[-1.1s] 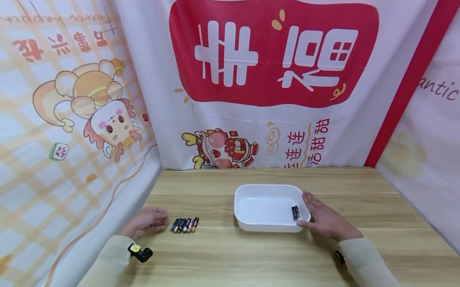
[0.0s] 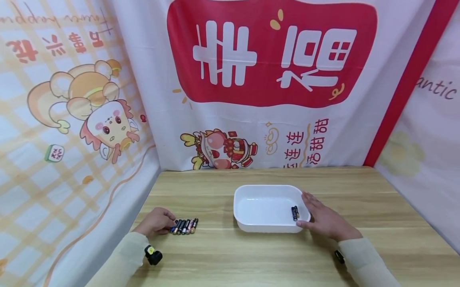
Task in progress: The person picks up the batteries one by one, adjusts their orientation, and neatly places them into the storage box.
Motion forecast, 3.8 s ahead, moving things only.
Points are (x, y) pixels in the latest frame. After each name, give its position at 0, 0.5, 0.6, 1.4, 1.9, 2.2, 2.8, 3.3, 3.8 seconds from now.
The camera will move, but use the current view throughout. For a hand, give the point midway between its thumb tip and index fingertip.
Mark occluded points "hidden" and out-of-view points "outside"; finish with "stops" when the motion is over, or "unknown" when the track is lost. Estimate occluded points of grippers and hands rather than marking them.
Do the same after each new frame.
blue and black battery: (173, 226) (169, 226) (169, 226) (170, 222) (171, 218) (173, 212) (187, 199) (204, 195) (222, 193)
left hand: (171, 223) (167, 224) (167, 223) (168, 219) (169, 215) (171, 208) (185, 196) (203, 192) (220, 190)

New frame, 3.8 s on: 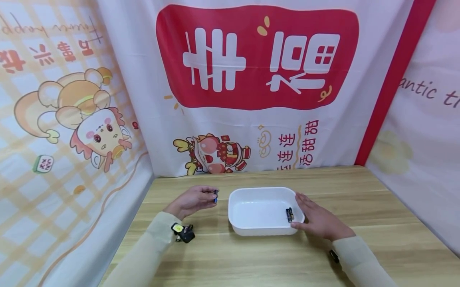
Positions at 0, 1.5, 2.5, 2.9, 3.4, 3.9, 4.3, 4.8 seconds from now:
blue and black battery: (216, 196) (253, 199) (264, 201) (268, 203) (274, 206) (277, 207) (280, 211) (285, 215)
left hand: (214, 193) (251, 195) (262, 198) (266, 201) (271, 204) (275, 207) (277, 210) (282, 210)

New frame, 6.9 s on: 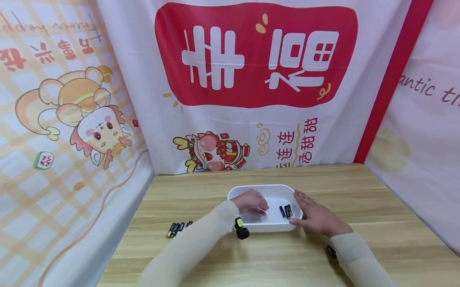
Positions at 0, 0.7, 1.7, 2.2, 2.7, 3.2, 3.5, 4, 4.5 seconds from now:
left hand: (264, 207) (228, 196) (197, 203) (183, 203) (170, 215) (167, 224) (168, 225) (169, 226) (165, 224)

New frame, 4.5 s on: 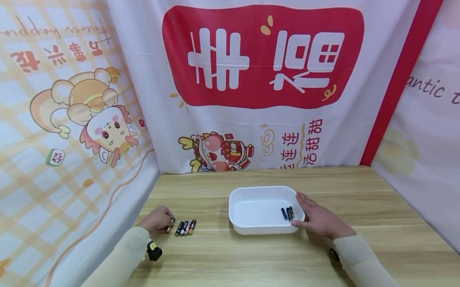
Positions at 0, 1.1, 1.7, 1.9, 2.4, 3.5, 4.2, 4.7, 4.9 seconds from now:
black and copper battery: (170, 225) (171, 212) (185, 203) (188, 202) (196, 200) (219, 197) (231, 196) (239, 195) (241, 194)
left hand: (169, 222) (171, 207) (183, 200) (186, 198) (194, 196) (217, 192) (229, 191) (237, 190) (238, 189)

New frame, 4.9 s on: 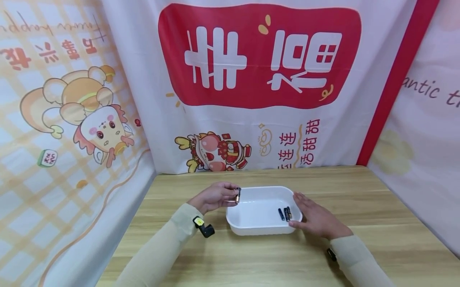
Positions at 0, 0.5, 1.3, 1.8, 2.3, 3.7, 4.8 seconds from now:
black and copper battery: (238, 195) (243, 196) (252, 198) (257, 198) (262, 200) (272, 209) (281, 215)
left hand: (236, 190) (241, 190) (250, 194) (255, 193) (260, 195) (270, 207) (278, 212)

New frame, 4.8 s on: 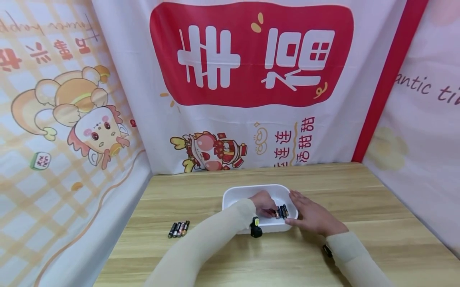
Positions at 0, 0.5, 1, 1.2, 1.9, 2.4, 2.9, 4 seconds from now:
left hand: (274, 210) (274, 210) (263, 201) (253, 198) (226, 187) (210, 193) (195, 199) (168, 219)

